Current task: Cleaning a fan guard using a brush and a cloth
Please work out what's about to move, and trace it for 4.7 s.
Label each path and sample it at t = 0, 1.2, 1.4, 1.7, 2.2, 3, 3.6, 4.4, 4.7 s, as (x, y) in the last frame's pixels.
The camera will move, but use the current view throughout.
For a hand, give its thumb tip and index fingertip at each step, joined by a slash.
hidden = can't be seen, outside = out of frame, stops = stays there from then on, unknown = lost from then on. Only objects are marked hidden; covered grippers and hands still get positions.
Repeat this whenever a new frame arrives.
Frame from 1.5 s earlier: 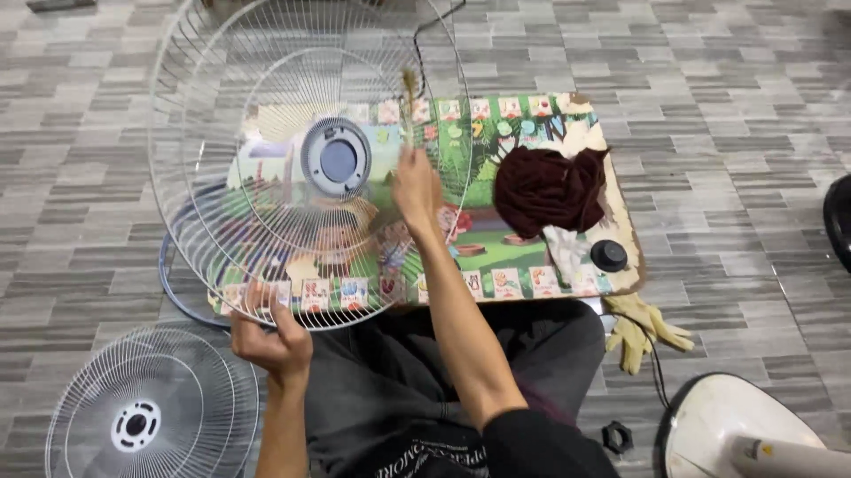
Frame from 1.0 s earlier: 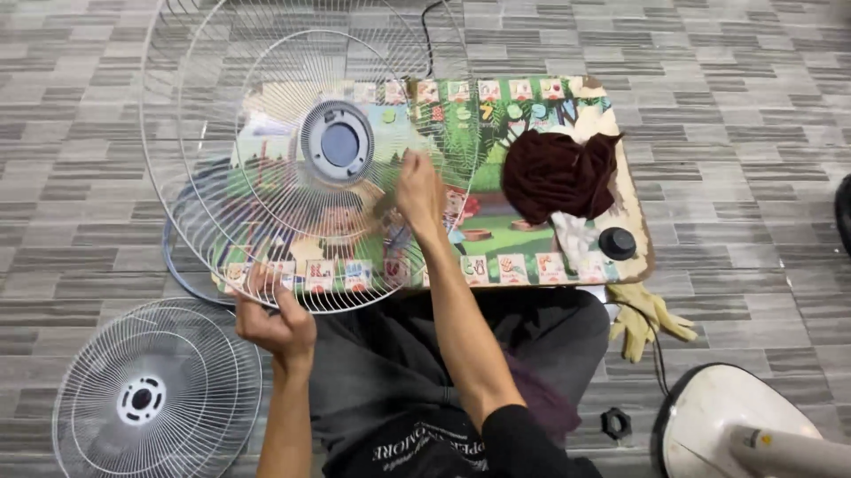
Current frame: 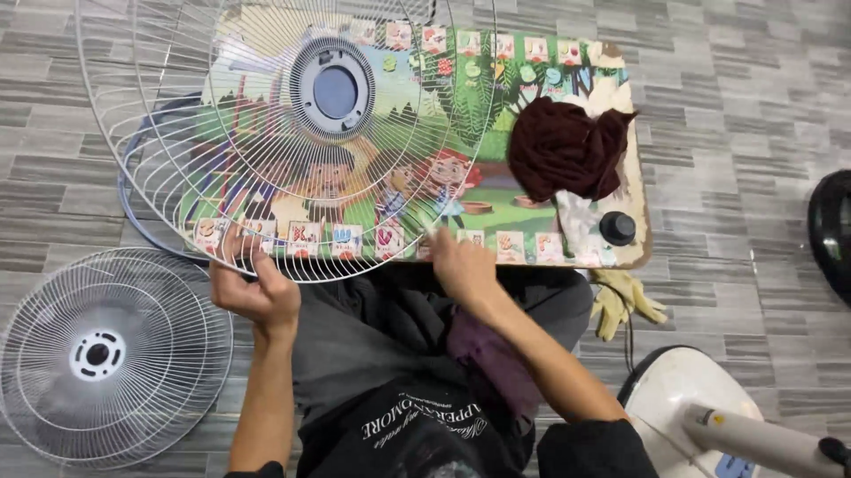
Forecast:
wire fan guard with blue center cap: (327, 90) (338, 94) (365, 87) (373, 84) (374, 89) (368, 99) (368, 104) (370, 108) (376, 107)
yellow and white toothbrush: (433, 228) (459, 240) (422, 266) (423, 273) (427, 262) (380, 274) (403, 288) (352, 297) (372, 301)
left hand: (255, 244)/(241, 224) (253, 231)/(247, 212) (257, 213)/(260, 199) (255, 214)/(260, 201) (263, 219)/(266, 203) (262, 216)/(258, 194) (263, 221)/(255, 199) (271, 220)/(263, 202) (276, 224)/(265, 202)
right hand: (433, 244)/(444, 245) (468, 254)/(481, 262) (432, 281)/(451, 288) (435, 291)/(452, 302) (426, 279)/(443, 296) (387, 294)/(399, 311) (416, 309)/(427, 325) (369, 321)/(378, 335) (385, 323)/(398, 337)

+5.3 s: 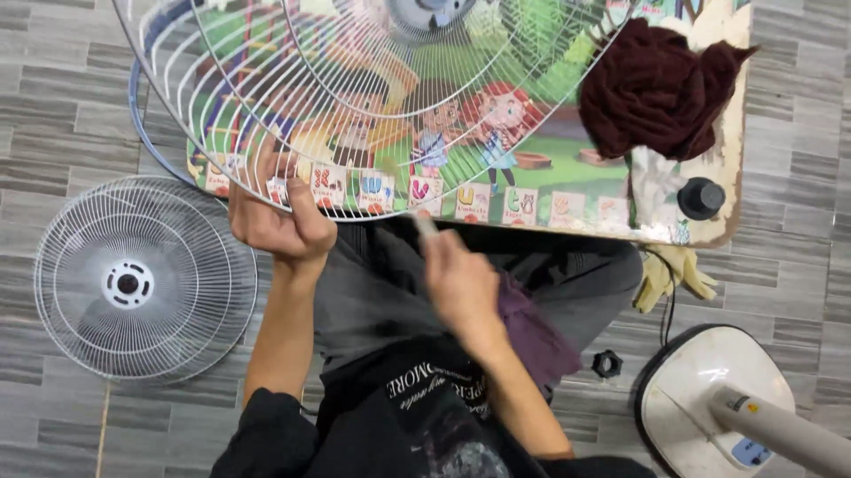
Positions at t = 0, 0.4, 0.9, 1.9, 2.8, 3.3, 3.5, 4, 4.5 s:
wire fan guard with blue center cap: (429, 13) (426, 14) (442, 8) outside outside outside outside outside outside
yellow and white toothbrush: (424, 223) (424, 224) (422, 224) (513, 192) (512, 198) (540, 178) (575, 128) (588, 108) (614, 81)
left hand: (294, 164)/(279, 136) (294, 169)/(276, 138) (300, 175)/(284, 146) (292, 173)/(287, 152) (268, 161)/(257, 122) (268, 160)/(259, 122) (265, 159)/(255, 117) (268, 149)/(255, 112) (264, 156)/(251, 118)
right hand: (416, 247)/(424, 260) (428, 244)/(435, 259) (433, 250)/(438, 263) (514, 209)/(534, 224) (528, 207)/(546, 214) (554, 182)/(568, 191) (585, 142)/(600, 162) (599, 120)/(612, 145) (622, 96)/(638, 123)

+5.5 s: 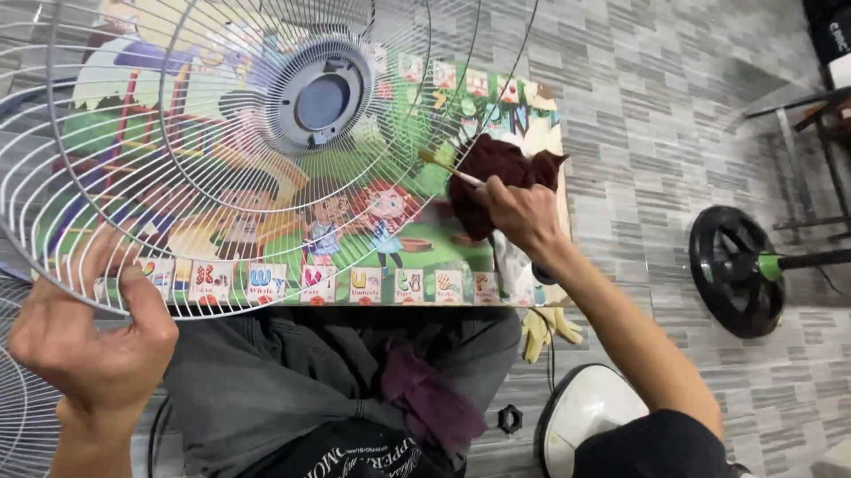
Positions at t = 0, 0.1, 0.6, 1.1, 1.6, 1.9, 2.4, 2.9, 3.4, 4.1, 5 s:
wire fan guard with blue center cap: (316, 101) (320, 107) (326, 111) (325, 112) (334, 115) (324, 119) (321, 110) (307, 109) (310, 113) (288, 117) (317, 116)
yellow and white toothbrush: (467, 178) (508, 128) (488, 173) (525, 138) (529, 90) (504, 175) (548, 132) (493, 193) (472, 222) (457, 231) (429, 263)
left hand: (118, 269)/(118, 238) (116, 271)/(112, 242) (134, 272)/(124, 236) (125, 267)/(119, 231) (127, 272)/(121, 237) (121, 269)/(115, 240) (110, 279)/(97, 240) (100, 287)/(94, 244) (110, 288)/(88, 267) (105, 292)/(78, 255) (66, 260)/(62, 222)
right hand: (482, 187)/(502, 196) (524, 146)/(536, 160) (506, 181)/(525, 194) (532, 147)/(551, 166) (540, 111)/(553, 122) (514, 185)/(522, 195) (553, 149)/(567, 168) (510, 213)/(519, 219) (480, 244)/(493, 246) (457, 250)/(470, 250) (436, 272)/(444, 277)

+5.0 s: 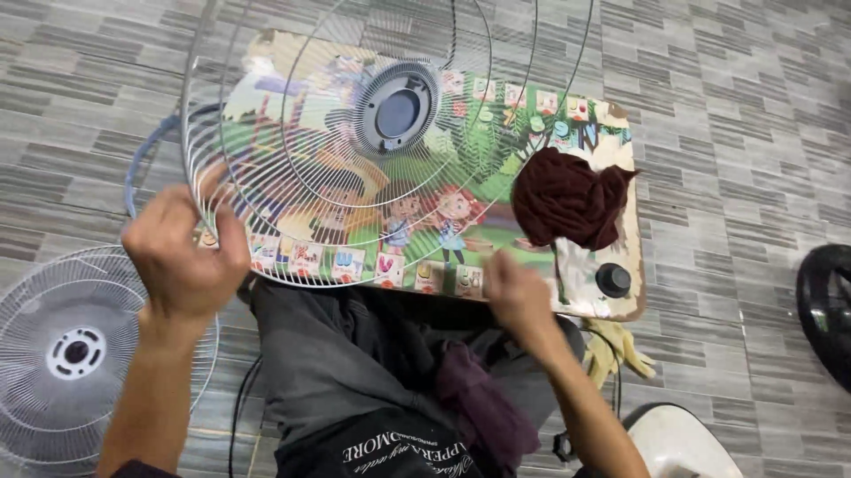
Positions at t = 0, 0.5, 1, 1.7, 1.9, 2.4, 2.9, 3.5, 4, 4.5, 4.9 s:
wire fan guard with blue center cap: (395, 109) (421, 78) (450, 108) (427, 79) (432, 90) (424, 101) (456, 115) (458, 118) (449, 116) (440, 110) (434, 115)
yellow and white toothbrush: (487, 255) (622, 8) (651, 149) (547, 167) (534, 170) (413, 257) (370, 278) (405, 266) (366, 251) (397, 232) (414, 215)
left hand: (216, 207)/(218, 179) outside unknown
right hand: (492, 263)/(500, 269) (589, 26)/(590, 35) (614, 132)/(606, 153) (517, 166)/(508, 176) (516, 187)/(497, 188) (421, 276)/(429, 286) (393, 300)/(394, 313) (403, 288)/(404, 306) (386, 279)/(382, 285) (407, 247)/(404, 261) (403, 247)/(401, 266)

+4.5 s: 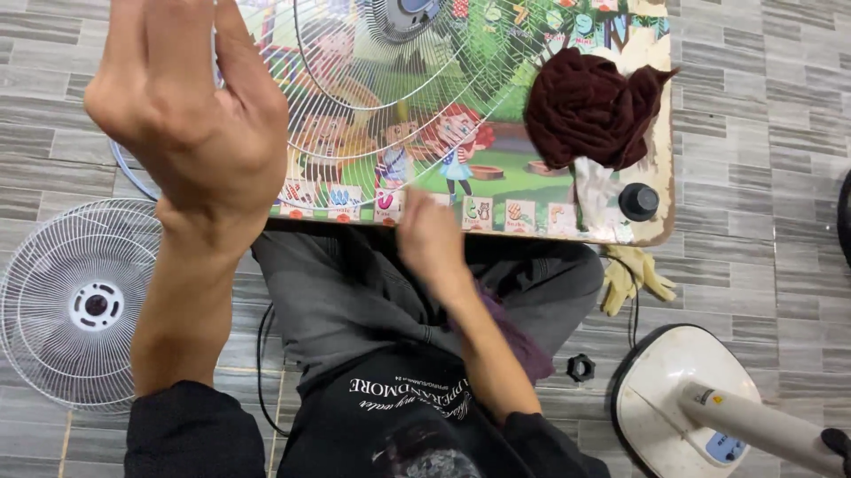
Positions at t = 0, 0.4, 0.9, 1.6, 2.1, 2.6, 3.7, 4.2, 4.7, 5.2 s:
wire fan guard with blue center cap: (403, 16) (395, 24) (404, 2) outside outside outside outside outside (418, 8) outside
yellow and white toothbrush: (406, 179) (422, 159) (363, 175) (357, 152) (351, 175) (353, 194) (374, 157) (424, 131) (578, 154) (444, 201)
left hand: outside outside outside outside (231, 25)/outside (225, 23)/outside (232, 36)/outside (211, 36)/(209, 10) (215, 51)/(218, 20) (214, 29)/outside
right hand: (417, 195)/(416, 210) (412, 195)/(413, 217) (375, 205)/(379, 217) (371, 191)/(374, 213) (367, 207)/(371, 218) (362, 213)/(369, 225) (392, 183)/(394, 206) (436, 176)/(438, 188) (581, 175)/(583, 199) (452, 227)/(464, 240)

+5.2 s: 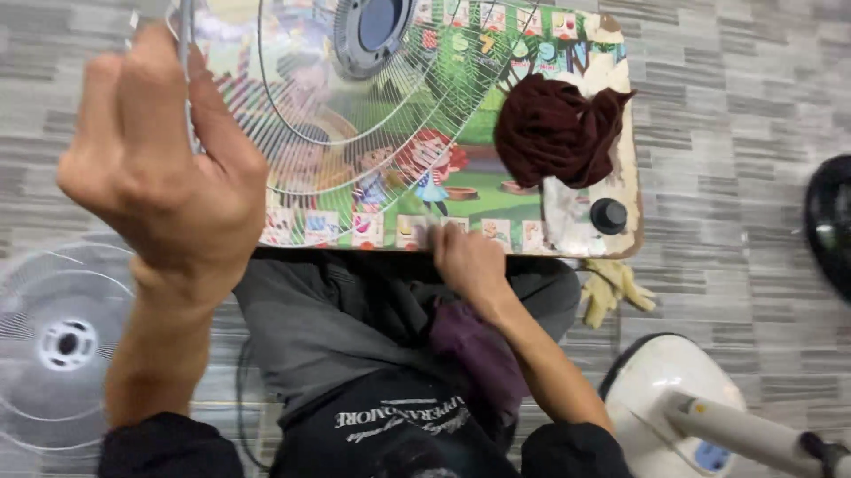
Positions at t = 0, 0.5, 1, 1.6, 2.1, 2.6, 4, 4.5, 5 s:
wire fan guard with blue center cap: (370, 29) (354, 58) (357, 64) (358, 69) (364, 66) (360, 67) (335, 24) (347, 11) (364, 6)
yellow and white toothbrush: (423, 212) (383, 245) (399, 232) (394, 242) (427, 218) (404, 253) (517, 125) (528, 100) (524, 101)
left hand: (195, 58)/(183, 24) (184, 49)/(171, 5) (196, 42)/(180, 11) (198, 47)/(181, 12) (210, 43)/(197, 3) (188, 44)/(180, 8) (165, 33)/(178, 7) (159, 18)/outside outside
right hand: (432, 237)/(444, 250) (400, 263)/(417, 281) (410, 247)/(428, 268) (417, 254)/(428, 264) (427, 238)/(440, 253) (422, 264)/(441, 279) (523, 142)/(545, 157) (536, 127)/(551, 140) (531, 126)/(545, 152)

